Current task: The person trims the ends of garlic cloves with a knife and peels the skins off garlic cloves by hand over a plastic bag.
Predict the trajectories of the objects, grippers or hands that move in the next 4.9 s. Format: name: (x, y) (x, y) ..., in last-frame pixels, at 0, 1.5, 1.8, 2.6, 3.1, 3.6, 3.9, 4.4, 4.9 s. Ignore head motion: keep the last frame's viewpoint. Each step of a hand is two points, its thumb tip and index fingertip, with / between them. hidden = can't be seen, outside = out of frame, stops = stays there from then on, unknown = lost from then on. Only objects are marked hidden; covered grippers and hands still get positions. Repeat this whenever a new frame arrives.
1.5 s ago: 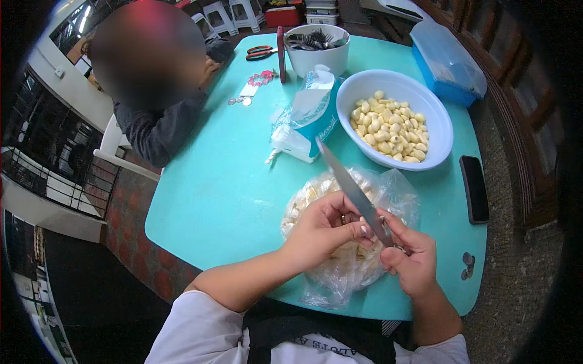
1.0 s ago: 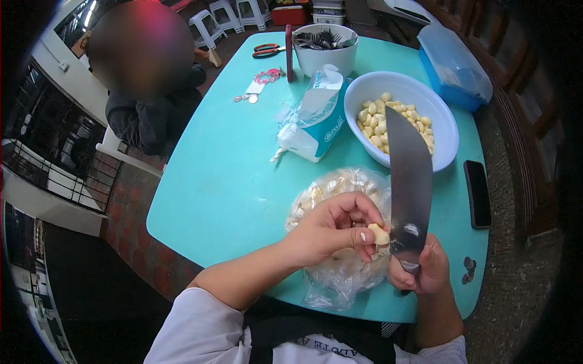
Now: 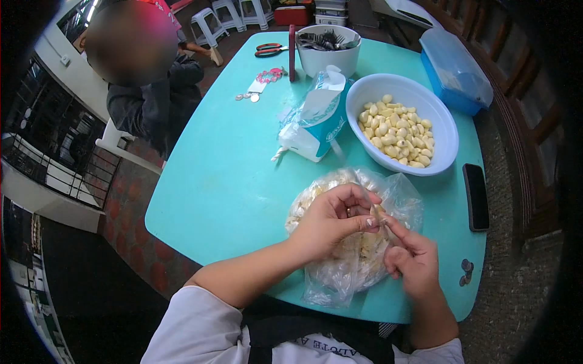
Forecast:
large kitchen knife: (366, 198) (364, 223) (371, 207) (361, 229) (348, 231) (351, 228) (365, 208) (420, 187) (348, 233)
left hand: (374, 221)/(375, 197) (365, 235)/(366, 212) (369, 230)/(368, 211) (368, 224)/(362, 211) (362, 210)/(368, 205) (365, 214)/(369, 207) (368, 219)/(369, 202) (369, 220)/(379, 206) (373, 224)/(371, 201)
right hand: (388, 252)/(384, 219) (381, 258)/(388, 212) (386, 255)/(386, 216) (372, 267)/(385, 213) (369, 263)/(401, 205) (377, 261)/(391, 209) (383, 250)/(391, 204) (432, 221)/(400, 206) (377, 266)/(391, 208)

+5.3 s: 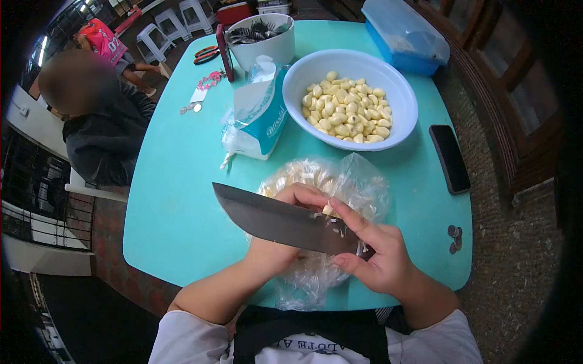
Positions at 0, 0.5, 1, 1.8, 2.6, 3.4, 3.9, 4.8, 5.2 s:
large kitchen knife: (296, 227) (296, 219) (350, 184) (324, 179) (312, 197) (308, 207) (320, 197) (294, 236) (337, 189)
garlic clove: (329, 209) (327, 206) (318, 199) (314, 194) (315, 214) (320, 216) (323, 217) (328, 213) (320, 216)
left hand: (324, 223)/(322, 202) (312, 219)/(320, 203) (315, 204)/(318, 187) (308, 201)/(315, 180) (314, 213)/(314, 193) (313, 216)/(318, 189) (318, 219)/(325, 194) (309, 216)/(320, 198) (312, 231)/(312, 178)
right hand: (334, 263)/(340, 199) (337, 255)/(337, 200) (377, 202)/(365, 236) (356, 235)/(343, 199) (340, 247)/(337, 204) (335, 245)/(337, 197) (345, 241)/(345, 196) (336, 268)/(342, 203) (365, 248)/(384, 179)

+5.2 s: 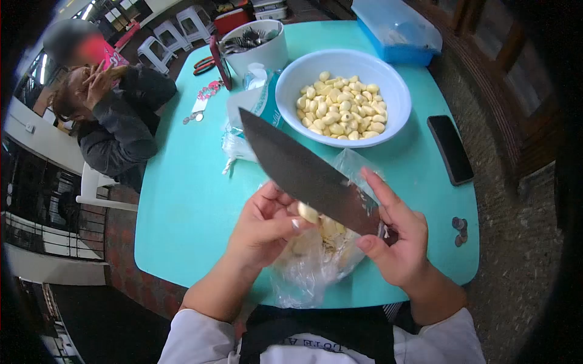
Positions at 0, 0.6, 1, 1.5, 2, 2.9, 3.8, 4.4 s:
large kitchen knife: (321, 186) (419, 129) (474, 113) (461, 97) (370, 164) (284, 253) (282, 250) (287, 223)
garlic clove: hidden hidden (405, 200) (381, 217) (350, 237) (311, 229) (312, 227) (318, 216)
left hand: (299, 227)/(300, 177) (339, 116)/(325, 84) (395, 195)/(387, 187) (380, 188)/(383, 184) (355, 247)/(356, 226) (299, 230)/(309, 220) (297, 231)/(308, 219) (307, 224)/(310, 213)
right hand: (352, 242)/(367, 172) (414, 204)/(435, 149) (465, 165)/(469, 130) (462, 144)/(469, 116) (392, 221)/(404, 165) (321, 277)/(320, 212) (324, 273)/(319, 220) (322, 258)/(317, 214)

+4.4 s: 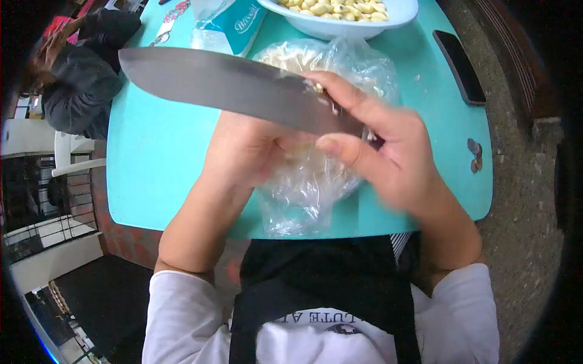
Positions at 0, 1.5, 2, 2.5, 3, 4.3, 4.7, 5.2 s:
large kitchen knife: (269, 96) (268, 123) (261, 133) (306, 50) (415, 13) (264, 139) (272, 137) (268, 115)
garlic clove: (318, 87) hidden hidden (305, 91) (318, 97) (300, 85) (299, 90) (301, 82)
left hand: (301, 102)/(303, 91) (331, 126)/(342, 75) (341, 146)/(350, 90) (297, 104)/(306, 77) (308, 107)/(321, 78) (293, 96)/(302, 76) (281, 98)/(301, 86) (282, 97)/(293, 84)
right hand: (330, 151)/(316, 82) (346, 167)/(349, 46) (342, 173)/(358, 54) (372, 127)/(382, 27) (482, 89)/(348, 86) (340, 184)/(335, 56) (337, 180)/(329, 81) (338, 163)/(323, 66)

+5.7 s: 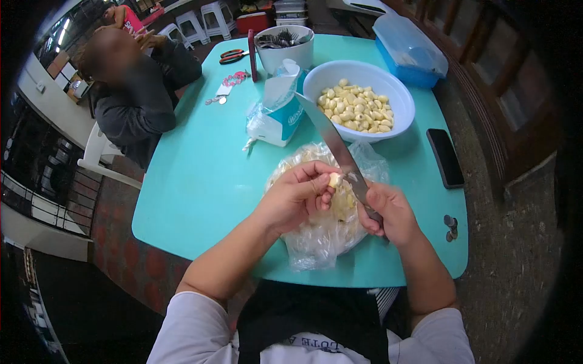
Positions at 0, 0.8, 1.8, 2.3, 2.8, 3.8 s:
large kitchen knife: (344, 162) (333, 164) (336, 165) (339, 162) (319, 194) (339, 167)
garlic clove: (333, 180) (336, 183) (347, 197) (350, 203) (345, 188) (334, 186)
left hand: (326, 176)/(335, 172) (334, 193)/(340, 173) (345, 205)/(351, 184) (348, 213)/(346, 187) (337, 204)/(338, 190) (335, 198)/(322, 183)
right hand: (365, 194)/(345, 176) (358, 203)/(350, 173) (359, 196)/(353, 178) (365, 190)/(360, 170) (355, 225)/(352, 180) (365, 190)/(346, 194)

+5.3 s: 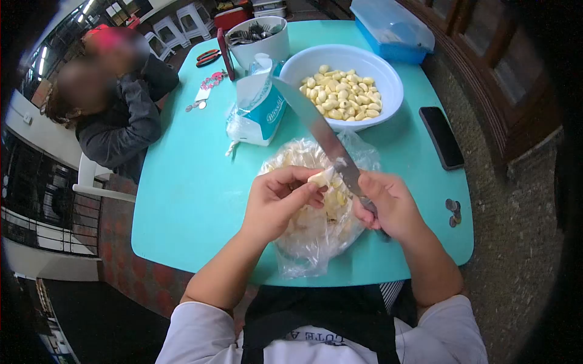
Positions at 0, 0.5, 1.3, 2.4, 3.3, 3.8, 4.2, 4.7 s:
large kitchen knife: (338, 157) (326, 151) (302, 196) hidden (305, 160) (322, 158) (329, 153) (301, 190)
garlic clove: (318, 179) (315, 177) (318, 181) (316, 181) (311, 180) (315, 182) (303, 170) (317, 177)
left hand: (315, 186)/(322, 173) (313, 182)/(321, 173) (305, 198)/(317, 179) (311, 187)/(315, 176) (311, 188)/(307, 167) (310, 184)/(309, 169) (300, 174)/(296, 162) (310, 183)/(301, 176)
right hand: (363, 173)/(350, 196) (353, 191)/(354, 167) (341, 221)/(331, 178) (347, 198)/(329, 178) (344, 201)/(325, 177) (351, 191)/(331, 171) (356, 189)/(337, 169) (336, 219)/(339, 187)

